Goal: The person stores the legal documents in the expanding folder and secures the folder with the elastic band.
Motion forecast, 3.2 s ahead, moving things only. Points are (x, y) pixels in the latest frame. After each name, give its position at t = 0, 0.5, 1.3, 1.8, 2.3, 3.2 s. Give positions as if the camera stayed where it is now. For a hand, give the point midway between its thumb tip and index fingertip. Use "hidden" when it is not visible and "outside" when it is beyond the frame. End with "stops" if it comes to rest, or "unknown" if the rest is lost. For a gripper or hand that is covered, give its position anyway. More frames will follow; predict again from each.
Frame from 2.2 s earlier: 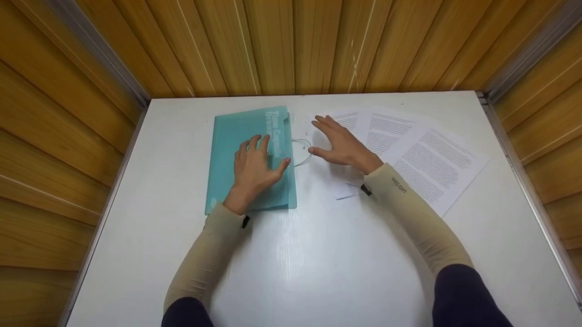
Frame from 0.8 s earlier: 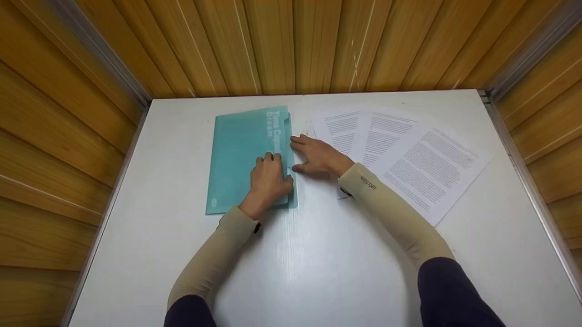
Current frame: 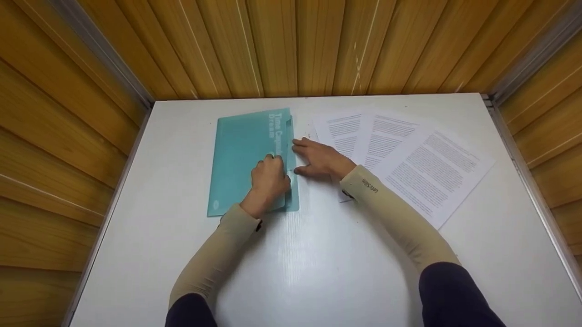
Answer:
left hand: (287, 174) (280, 173) (270, 163) (263, 158) (248, 153) (234, 151)

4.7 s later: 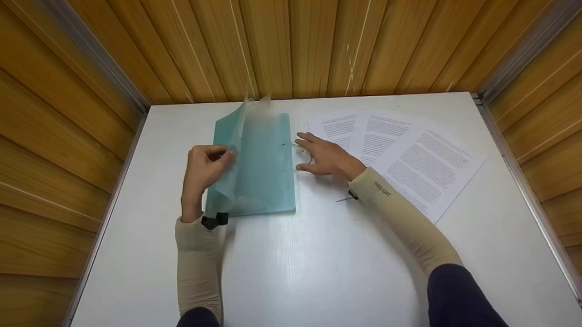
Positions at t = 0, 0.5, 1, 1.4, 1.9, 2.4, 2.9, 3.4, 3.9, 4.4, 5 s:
right hand: (301, 157) (320, 150) (346, 145) (367, 144) (391, 146) (417, 147) (439, 151) (458, 161) (468, 174) (467, 184) (464, 183)

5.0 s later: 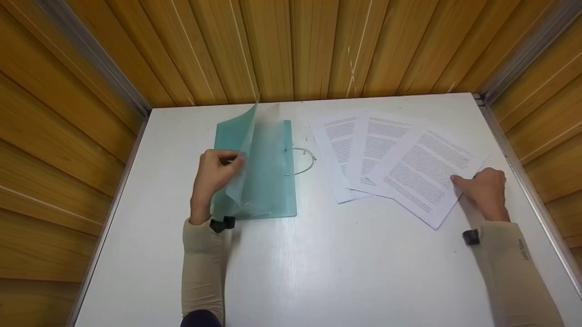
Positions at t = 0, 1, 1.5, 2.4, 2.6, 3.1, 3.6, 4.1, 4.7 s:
printed white paper document: (428, 174) (428, 175) (428, 174) (424, 162) (422, 159) (407, 157) (397, 152) (386, 148) (374, 147)
right hand: (467, 185) (472, 175) (471, 173) (467, 164) (464, 162) (450, 155) (443, 149) (433, 144) (420, 140)

